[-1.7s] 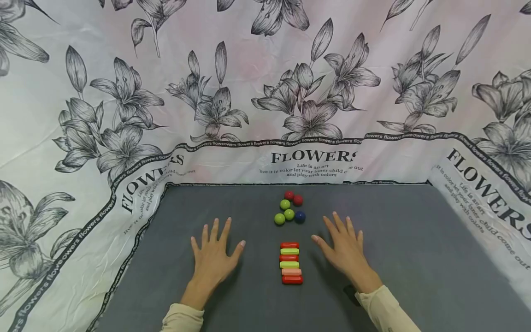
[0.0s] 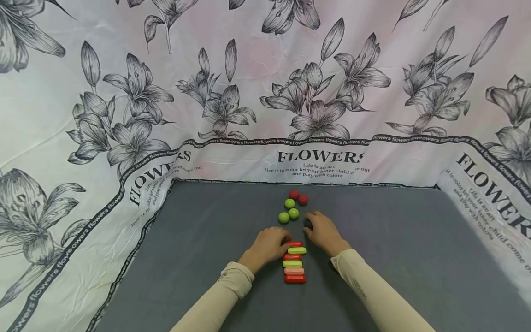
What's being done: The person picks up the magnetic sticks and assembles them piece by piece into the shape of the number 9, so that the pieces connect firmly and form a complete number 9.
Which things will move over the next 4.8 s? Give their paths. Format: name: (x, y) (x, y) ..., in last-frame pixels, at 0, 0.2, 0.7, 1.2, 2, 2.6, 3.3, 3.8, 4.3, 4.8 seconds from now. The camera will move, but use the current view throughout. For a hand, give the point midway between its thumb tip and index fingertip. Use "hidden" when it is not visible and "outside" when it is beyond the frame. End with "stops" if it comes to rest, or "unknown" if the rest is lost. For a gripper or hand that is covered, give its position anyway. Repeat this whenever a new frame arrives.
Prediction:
red magnetic stick: (295, 243) (294, 244) (289, 236) (287, 235) (291, 235) stops
blue magnetic ball: (308, 223) (310, 224) (312, 229) (306, 233) stops
green magnetic ball: (284, 218) (284, 218) (284, 218) (284, 218) (284, 218) (284, 218) (285, 217) (282, 226) (277, 231) (279, 232)
left hand: (294, 242) (294, 242) (290, 236) (289, 235) (292, 236) (282, 213) (288, 216) (289, 224) (285, 231) (285, 232)
right hand: (308, 223) (311, 224) (311, 230) (304, 233) (300, 235) stops

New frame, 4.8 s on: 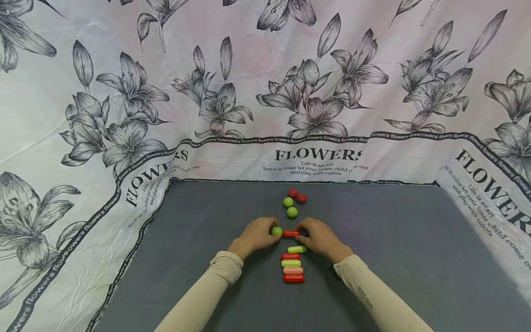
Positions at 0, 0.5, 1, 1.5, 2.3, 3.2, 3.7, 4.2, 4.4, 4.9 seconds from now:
lime green magnetic stick: (296, 249) (296, 249) (296, 249) (294, 251) (290, 251) (280, 254) (280, 248) stops
red magnetic stick: (290, 256) (290, 256) (290, 256) (290, 256) (281, 257) (273, 258) stops
right hand: (299, 234) (298, 235) (302, 246) (300, 250) (294, 253) (283, 253) (285, 249) (284, 247) stops

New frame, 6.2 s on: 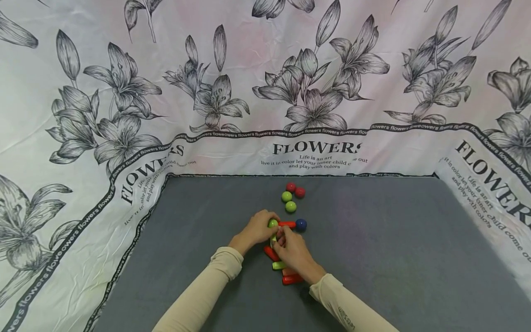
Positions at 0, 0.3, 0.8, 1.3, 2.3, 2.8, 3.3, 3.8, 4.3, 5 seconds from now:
green magnetic ball: (290, 207) (290, 207) (290, 207) (290, 207) (287, 209) (289, 208) (290, 219) (288, 235) (282, 244) (279, 246)
left hand: (284, 224) (283, 223) (277, 222) (279, 226) (282, 238) (283, 240) (283, 241) (283, 239) stops
right hand: (279, 239) (280, 237) (297, 208) (299, 202) (287, 208) (288, 207) (289, 217) (287, 234) (281, 242) (276, 241)

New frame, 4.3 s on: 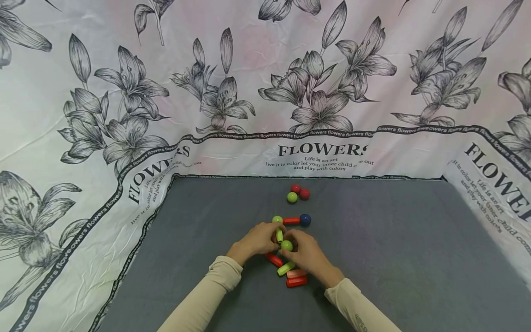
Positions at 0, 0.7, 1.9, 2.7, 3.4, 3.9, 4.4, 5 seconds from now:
lime green magnetic stick: (286, 267) (286, 267) (286, 267) (285, 267) (284, 268) (296, 258) (293, 252) (293, 251)
right hand: (285, 244) (281, 243) (297, 256) (295, 261) (291, 266) (303, 259) (300, 254) (300, 253)

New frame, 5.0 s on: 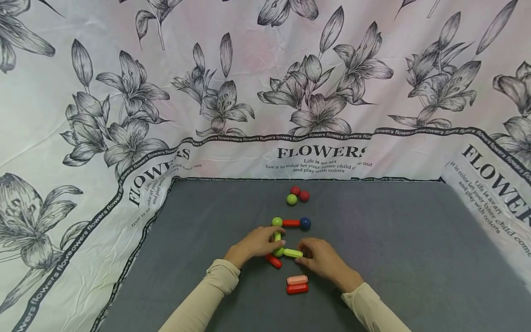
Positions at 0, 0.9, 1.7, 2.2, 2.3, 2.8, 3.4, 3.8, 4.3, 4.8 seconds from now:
pink magnetic stick: (297, 279) (297, 279) (297, 279) (297, 279) (297, 279) (297, 279) (297, 279) (296, 278) (294, 276) (303, 257)
left hand: (289, 238) (290, 239) (289, 238) (292, 236) (293, 237) (293, 238) (293, 219) (298, 216) (298, 220) (296, 221)
right hand: (299, 255) (301, 256) (309, 228) (317, 205) (317, 205) (315, 206) (307, 266) (304, 276) (301, 278) (307, 260)

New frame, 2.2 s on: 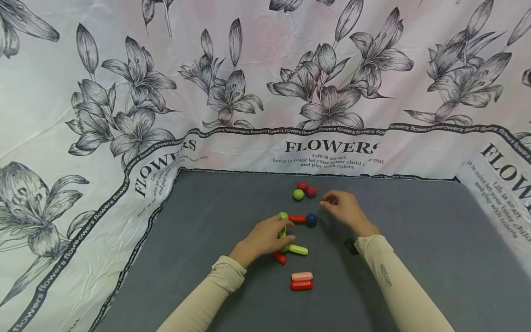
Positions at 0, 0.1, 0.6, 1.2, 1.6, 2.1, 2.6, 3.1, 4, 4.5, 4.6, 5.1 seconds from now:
pink magnetic stick: (302, 276) (302, 276) (302, 276) (302, 276) (301, 276) (299, 274) (308, 255) (313, 242) (307, 238) (313, 233) stops
left hand: (298, 232) (299, 233) (299, 234) (299, 215) (305, 212) (304, 216) (302, 217) stops
right hand: (325, 202) (325, 201) (323, 202) (313, 263) (309, 272) (305, 275) (313, 257) (321, 242) (311, 243) (318, 237) stops

